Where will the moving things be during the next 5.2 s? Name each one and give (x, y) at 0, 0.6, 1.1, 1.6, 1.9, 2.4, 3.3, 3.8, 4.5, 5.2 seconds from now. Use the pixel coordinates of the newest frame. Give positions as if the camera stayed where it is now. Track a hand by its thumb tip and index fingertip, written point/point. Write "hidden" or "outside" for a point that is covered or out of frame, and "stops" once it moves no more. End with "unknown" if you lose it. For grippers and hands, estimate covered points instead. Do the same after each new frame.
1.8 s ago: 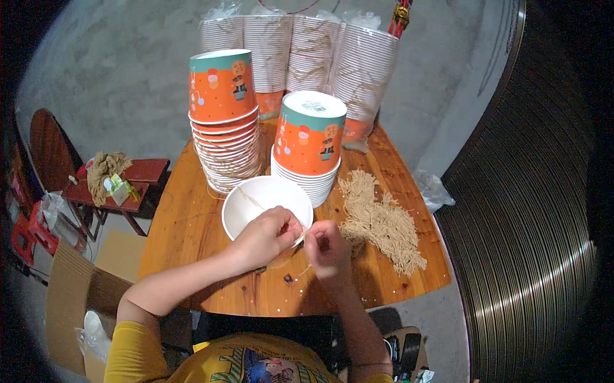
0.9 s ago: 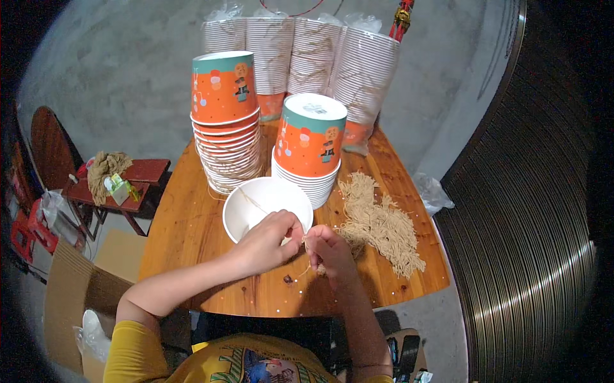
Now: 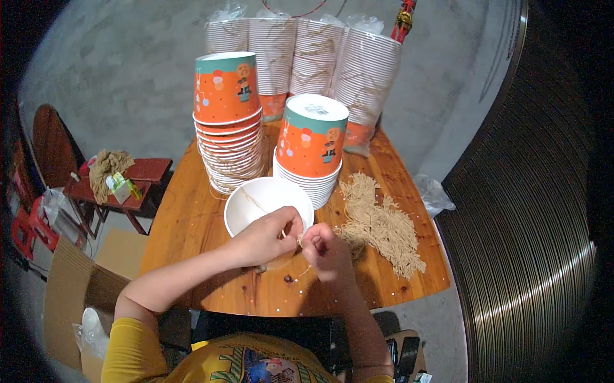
orange paper bucket with white interior: (269, 214) (273, 215) (273, 215) stops
piece of tan twine: (264, 211) (267, 211) (269, 210) (265, 206) (267, 206) (270, 211) (303, 227) (304, 226) (315, 214) (269, 210)
left hand: (297, 239)/(294, 235) (300, 240)/(296, 236) (301, 239)/(298, 236) (304, 228)/(303, 227) (306, 226)/(307, 224) (309, 241)/(311, 236) (295, 215)/(292, 214) (297, 223)/(301, 222) (310, 212)/(312, 208) (306, 241)/(305, 241)
right hand: (304, 244)/(306, 242) (311, 237)/(313, 235) (316, 235)/(313, 239) (316, 233)/(313, 232) (306, 236)/(306, 235) (318, 226)/(318, 227) (338, 231)/(338, 230) (325, 225)/(324, 223) (319, 226)/(318, 225) (318, 223)/(316, 220)

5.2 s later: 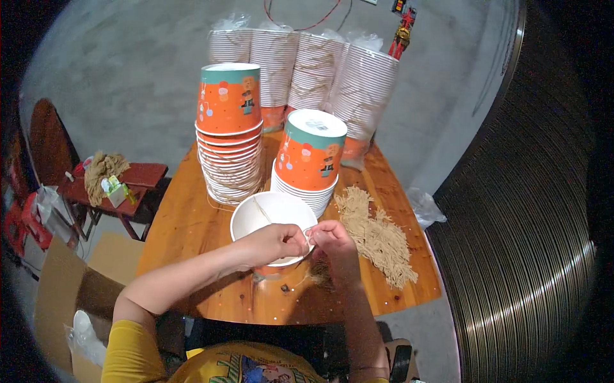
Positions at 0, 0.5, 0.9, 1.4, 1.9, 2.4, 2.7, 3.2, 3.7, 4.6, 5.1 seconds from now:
orange paper bucket with white interior: (274, 231) (276, 233) (277, 232) (277, 232) (276, 232) (277, 231) (279, 232) (284, 229) (291, 233) stops
piece of tan twine: (270, 221) (305, 239) (299, 217) (292, 221) (294, 220) (306, 249) (293, 255) (293, 240) (305, 252) (308, 249) (312, 249)
left hand: (305, 251)/(303, 252) (304, 236)/(302, 243) (307, 244)/(303, 247) (315, 249)/(310, 254) (311, 246)/(312, 253) (310, 243)/(312, 245) (308, 245)/(309, 244) (297, 250)/(298, 233) (298, 256)/(303, 243) (304, 251)/(303, 248) (309, 253)/(312, 240)
right hand: (316, 235)/(315, 232) (312, 246)/(315, 231) (337, 228)/(325, 223) (312, 219)/(302, 214) (323, 218)/(316, 214) (307, 256)/(315, 254) (307, 259)/(311, 254) (296, 244)/(299, 243) (305, 251)/(309, 249) (311, 251)/(314, 252) (318, 248)/(323, 247)

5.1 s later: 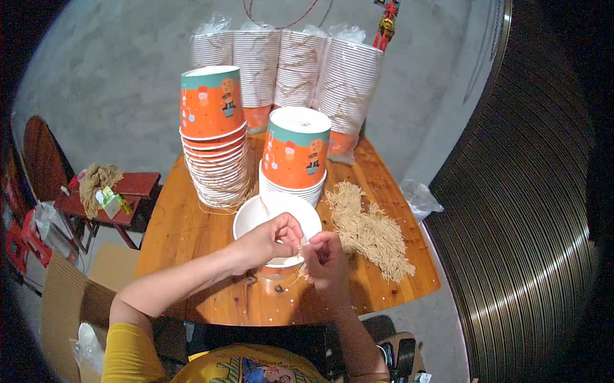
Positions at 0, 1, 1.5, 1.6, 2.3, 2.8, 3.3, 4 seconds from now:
left hand: (297, 252)/(300, 239) (300, 253)/(300, 240) (304, 256)/(301, 242) (304, 259)/(302, 244) (298, 250)/(296, 248) (301, 252)/(298, 241) (299, 252)/(298, 242) (282, 243)/(283, 238)
right hand: (307, 246)/(311, 245) (309, 251)/(314, 252) (309, 254)/(313, 250) (307, 254)/(312, 251) (314, 255)/(316, 252) (311, 247)/(305, 246) (314, 254)/(319, 250) (311, 261)/(316, 258)

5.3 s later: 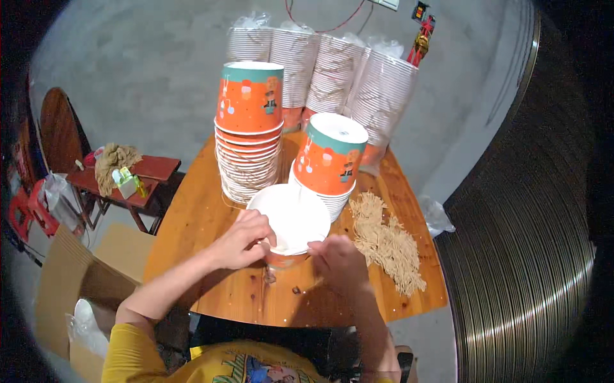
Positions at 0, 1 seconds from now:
piece of tan twine: (305, 250) (333, 237)
left hand: (268, 250)/(273, 244) (280, 264)/(282, 256)
right hand: (314, 252)/(316, 246) (347, 247)/(346, 240)

